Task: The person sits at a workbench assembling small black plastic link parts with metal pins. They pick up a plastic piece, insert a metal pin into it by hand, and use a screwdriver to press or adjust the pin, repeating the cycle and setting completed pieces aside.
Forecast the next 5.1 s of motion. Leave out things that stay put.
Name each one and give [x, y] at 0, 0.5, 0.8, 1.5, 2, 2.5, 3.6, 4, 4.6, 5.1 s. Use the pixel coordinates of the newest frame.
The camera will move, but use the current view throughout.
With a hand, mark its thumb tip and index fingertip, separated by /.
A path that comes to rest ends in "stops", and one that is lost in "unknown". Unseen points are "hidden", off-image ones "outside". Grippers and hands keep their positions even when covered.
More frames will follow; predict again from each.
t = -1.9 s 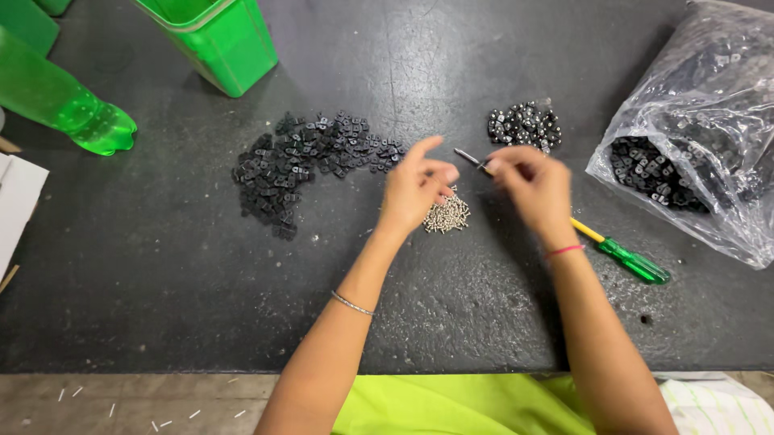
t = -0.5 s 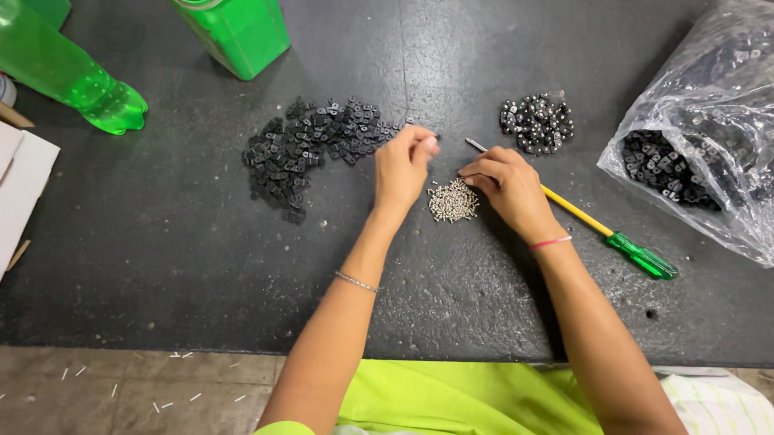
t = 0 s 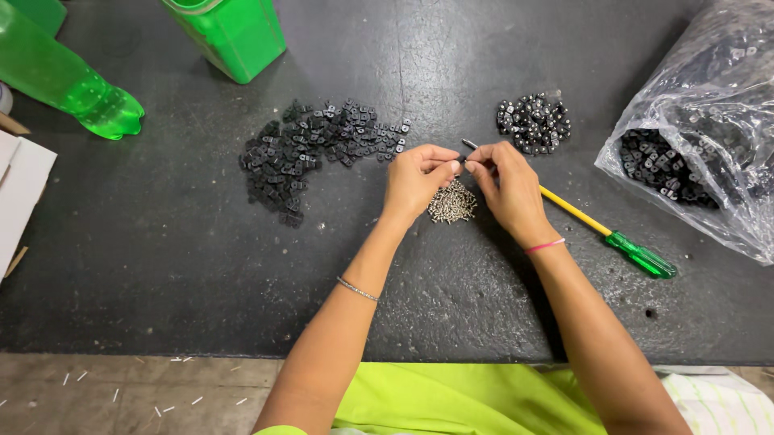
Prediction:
yellow screwdriver with green handle: [570, 208] [570, 208] [570, 208] [570, 208] [570, 208] [570, 208] [570, 208] [570, 208] [572, 210] [548, 195]
small black plastic link: [462, 160] [466, 164] [468, 165] [477, 160] [438, 135] [466, 155] [478, 168] [479, 169] [431, 138] [425, 139]
left hand: [454, 165]/[454, 157] [463, 170]/[459, 165] [464, 169]/[462, 164] [471, 167]/[472, 156] [441, 141]/[438, 135] [460, 162]/[458, 155] [474, 176]/[472, 169] [475, 177]/[473, 170] [428, 142]/[433, 129] [419, 141]/[424, 132]
right hand: [470, 166]/[479, 160] [473, 168]/[481, 163] [478, 168]/[484, 163] [487, 158]/[485, 152] [466, 176]/[458, 168] [478, 160]/[484, 156] [486, 168]/[481, 161] [485, 165]/[482, 163] [502, 169]/[510, 163] [483, 164]/[490, 154]

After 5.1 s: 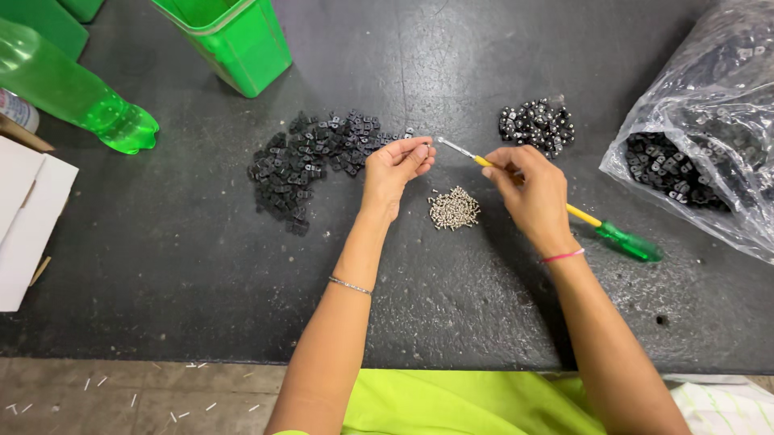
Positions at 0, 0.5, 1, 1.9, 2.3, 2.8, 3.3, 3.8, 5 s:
left hand: [424, 148]/[429, 139] [427, 150]/[431, 141] [429, 151]/[432, 143] [436, 162]/[438, 150] [435, 162]/[438, 151] [434, 162]/[439, 152] [430, 156]/[432, 146] [432, 156]/[435, 146] [437, 160]/[439, 151]

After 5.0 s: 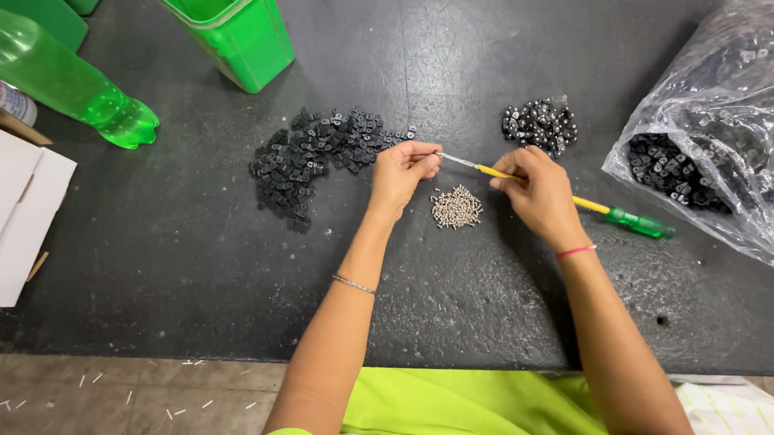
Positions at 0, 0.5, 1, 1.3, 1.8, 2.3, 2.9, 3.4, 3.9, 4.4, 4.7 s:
yellow screwdriver with green handle: [558, 195] [555, 183] [554, 187] [556, 189] [566, 208] stops
small black plastic link: [437, 153] [435, 156] [435, 153] [436, 155] [486, 165] hidden hidden hidden hidden hidden hidden
small black plastic link: hidden hidden hidden hidden hidden hidden [408, 149] [444, 159] [448, 158] [465, 168] [469, 169]
left hand: [436, 157]/[439, 149] [435, 160]/[438, 150] [436, 159]/[438, 149] [437, 159]/[440, 150] [449, 168]/[453, 143] [416, 144]/[413, 125] [411, 157]/[401, 150] [442, 162]/[431, 161] [446, 162]/[446, 152] [458, 173]/[459, 164] [465, 176]/[464, 167]
right hand: [495, 178]/[501, 169] [502, 176]/[507, 166] [503, 172]/[505, 169] [499, 173]/[505, 168] [492, 167]/[493, 152] [546, 141]/[551, 127] [499, 164]/[496, 153] [472, 192]/[454, 181] [472, 189]/[470, 181] [477, 175]/[481, 166] [478, 177]/[482, 169]

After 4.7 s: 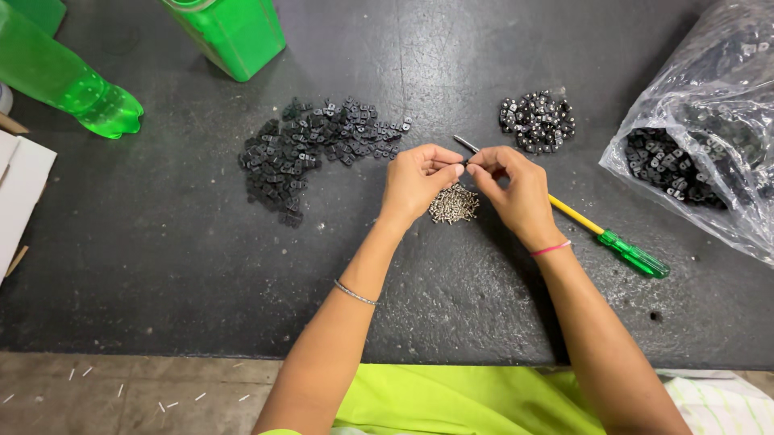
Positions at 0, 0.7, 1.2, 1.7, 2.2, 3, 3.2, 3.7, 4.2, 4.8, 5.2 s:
small black plastic link: [464, 162] [470, 161] [439, 136] [427, 135] [422, 130] [478, 158] [480, 159] [477, 164] [480, 170] [447, 141] [422, 135]
left hand: [460, 169]/[459, 159] [463, 166]/[465, 158] [436, 141]/[438, 133] [423, 136]/[431, 130] [426, 133]/[432, 131] [470, 164]/[468, 161] [471, 167]/[470, 163] [471, 171]/[469, 166] [475, 178]/[471, 174] [445, 143]/[448, 135] [418, 137]/[426, 126]
right hand: [473, 170]/[477, 162] [479, 167]/[479, 157] [485, 197]/[479, 185] [475, 184]/[475, 175] [493, 161]/[488, 155] [488, 160]/[489, 152] [489, 160]/[490, 153] [485, 167]/[488, 152] [483, 170]/[482, 165] [497, 160]/[502, 149] [495, 153]/[498, 147]

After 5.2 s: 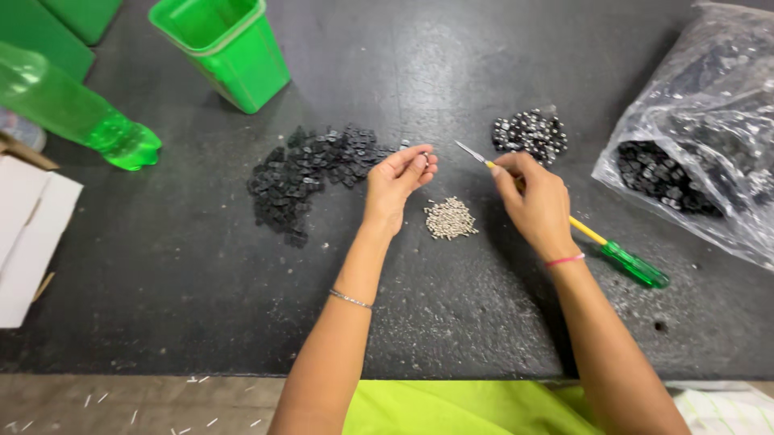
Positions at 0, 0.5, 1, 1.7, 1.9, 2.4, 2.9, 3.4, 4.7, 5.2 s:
yellow screwdriver with green handle: [562, 214] [548, 213] [549, 215] [554, 210] [555, 209] [558, 202] [557, 201] [555, 198] [560, 235] [560, 235]
small black plastic link: [426, 157] [427, 159] [430, 163] [435, 168] [435, 167] [437, 170] [436, 169] [433, 166] [465, 179] hidden
left hand: [422, 159]/[429, 149] [423, 162]/[430, 153] [427, 165]/[432, 156] [433, 170]/[436, 161] [435, 170]/[438, 162] [438, 173]/[441, 164] [438, 174]/[441, 163] [434, 173]/[437, 162] [456, 181]/[458, 164] [442, 175]/[439, 154]
right hand: [497, 172]/[500, 166] [473, 187]/[477, 175] [474, 191]/[478, 178] [482, 189]/[490, 181] [489, 181]/[488, 182] [493, 179]/[489, 179] [484, 187]/[494, 172] [483, 190]/[497, 176] [471, 190]/[468, 170] [511, 164]/[512, 158]

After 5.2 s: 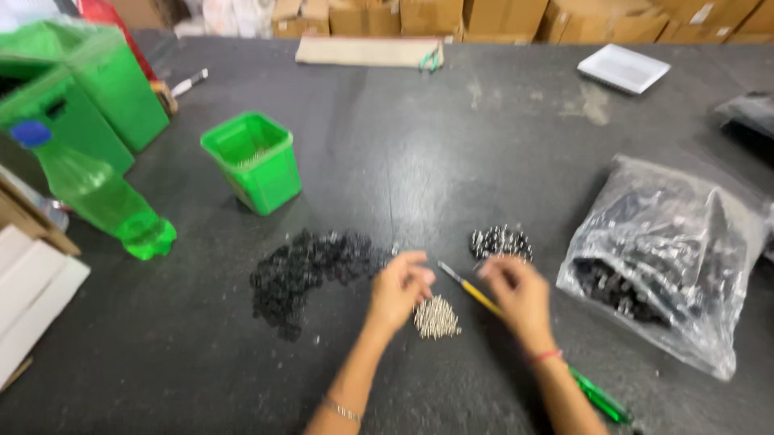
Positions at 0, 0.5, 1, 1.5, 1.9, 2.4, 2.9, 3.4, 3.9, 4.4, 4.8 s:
small black plastic link: hidden hidden hidden hidden hidden [435, 266] [458, 272] [457, 277] [462, 279] [446, 262] [431, 257]
left hand: [428, 275]/[425, 256] [336, 239]/[335, 232] [366, 246]/[372, 238] [385, 252]/[380, 246] [379, 241]/[376, 240] [428, 265]/[434, 256] [453, 275]/[454, 269] [453, 281]/[453, 275] [458, 283]/[458, 278] [443, 269]/[442, 262] [426, 261]/[427, 255]
right hand: [489, 268]/[490, 262] [484, 273]/[482, 264] [477, 280]/[475, 272] [477, 282]/[473, 273] [463, 292]/[457, 283] [455, 293]/[454, 290] [471, 274]/[475, 270] [463, 278]/[471, 276] [468, 279]/[469, 274] [467, 288]/[464, 280] [460, 311]/[454, 302]

